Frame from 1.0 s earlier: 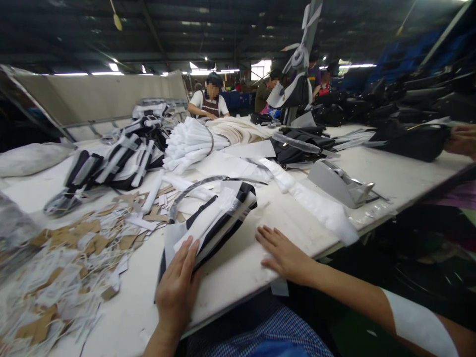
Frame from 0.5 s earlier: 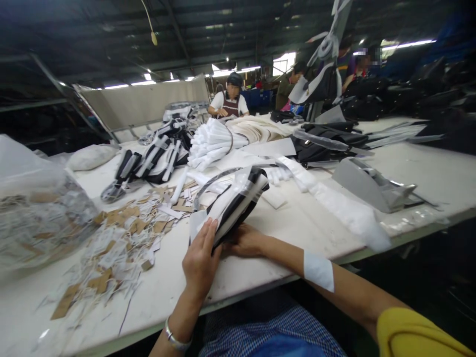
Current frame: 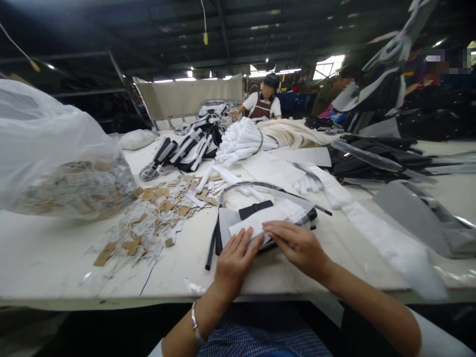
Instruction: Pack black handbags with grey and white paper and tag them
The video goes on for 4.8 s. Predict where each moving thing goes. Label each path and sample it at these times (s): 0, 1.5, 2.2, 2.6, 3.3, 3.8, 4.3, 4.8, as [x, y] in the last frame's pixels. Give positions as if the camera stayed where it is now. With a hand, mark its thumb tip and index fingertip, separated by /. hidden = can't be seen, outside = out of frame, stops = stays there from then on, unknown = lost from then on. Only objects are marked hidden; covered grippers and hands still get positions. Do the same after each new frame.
black handbag wrapped in grey and white paper: [264, 223] [267, 218] [264, 214] [261, 216] [253, 228] [253, 231] stops
translucent white paper strip: hidden [277, 266] [270, 260] [270, 298] [237, 205] [236, 192] [235, 212] [236, 205]
left hand: [252, 249]/[262, 237] [247, 235]/[261, 213] [246, 231]/[258, 209] [246, 236]/[258, 214] [253, 248]/[262, 238] [251, 254]/[262, 244] stops
right hand: [273, 236]/[262, 230] [284, 289]/[272, 284] [274, 264]/[273, 252] [261, 269]/[256, 258] [234, 204]/[240, 201] [230, 173]/[229, 174] [239, 214]/[226, 212] [233, 201]/[230, 199]

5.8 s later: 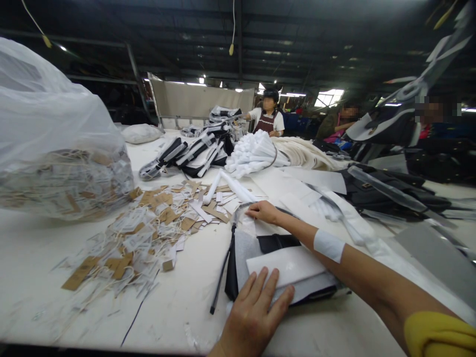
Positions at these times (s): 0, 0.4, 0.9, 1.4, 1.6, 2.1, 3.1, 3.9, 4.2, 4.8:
black handbag wrapped in grey and white paper: [281, 266] [281, 266] [283, 268] [284, 270] [291, 268] [296, 270] [295, 267] [290, 271] [295, 272] [299, 270]
translucent white paper strip: [247, 222] [247, 222] [247, 218] [263, 246] [262, 253] [261, 260] [265, 268] [261, 267] outside outside
left hand: [282, 300]/[293, 289] [281, 301]/[294, 289] [282, 300]/[293, 289] [276, 300]/[292, 289] [273, 301]/[284, 285] [276, 307]/[279, 291] [276, 312]/[276, 283] [270, 308]/[278, 287] [267, 311]/[279, 291] [266, 310]/[281, 291]
right hand: [246, 213]/[250, 218] [243, 213]/[244, 216] [250, 207]/[247, 208] [261, 238]/[255, 237] [270, 266]/[263, 265] [272, 280]/[267, 274] [283, 287]/[274, 284] unknown

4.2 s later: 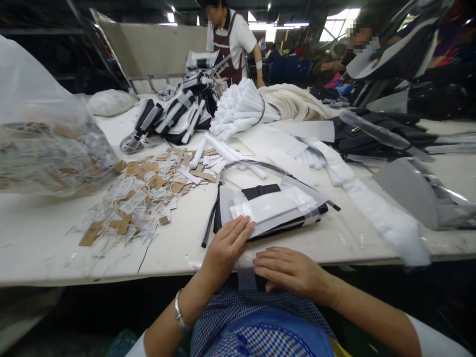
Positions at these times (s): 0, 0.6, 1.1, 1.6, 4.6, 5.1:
translucent white paper strip: [246, 268] [257, 275] [261, 282] [257, 240] hidden hidden
right hand: [268, 277]/[256, 269] [266, 289]/[251, 285] [273, 297]/[255, 292] [270, 241]/[251, 242] outside outside

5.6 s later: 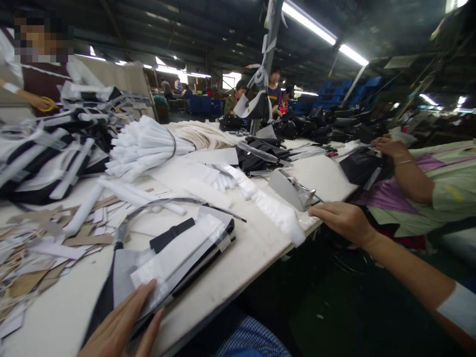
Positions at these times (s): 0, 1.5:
black handbag wrapped in grey and white paper: [170, 266] [159, 266]
translucent white paper strip: [151, 280] [148, 294]
piece of clear tape: [306, 215] [156, 285]
left hand: [156, 318]/[149, 284] [141, 309]/[138, 284]
right hand: [320, 213]/[308, 213] [151, 280]/[155, 273]

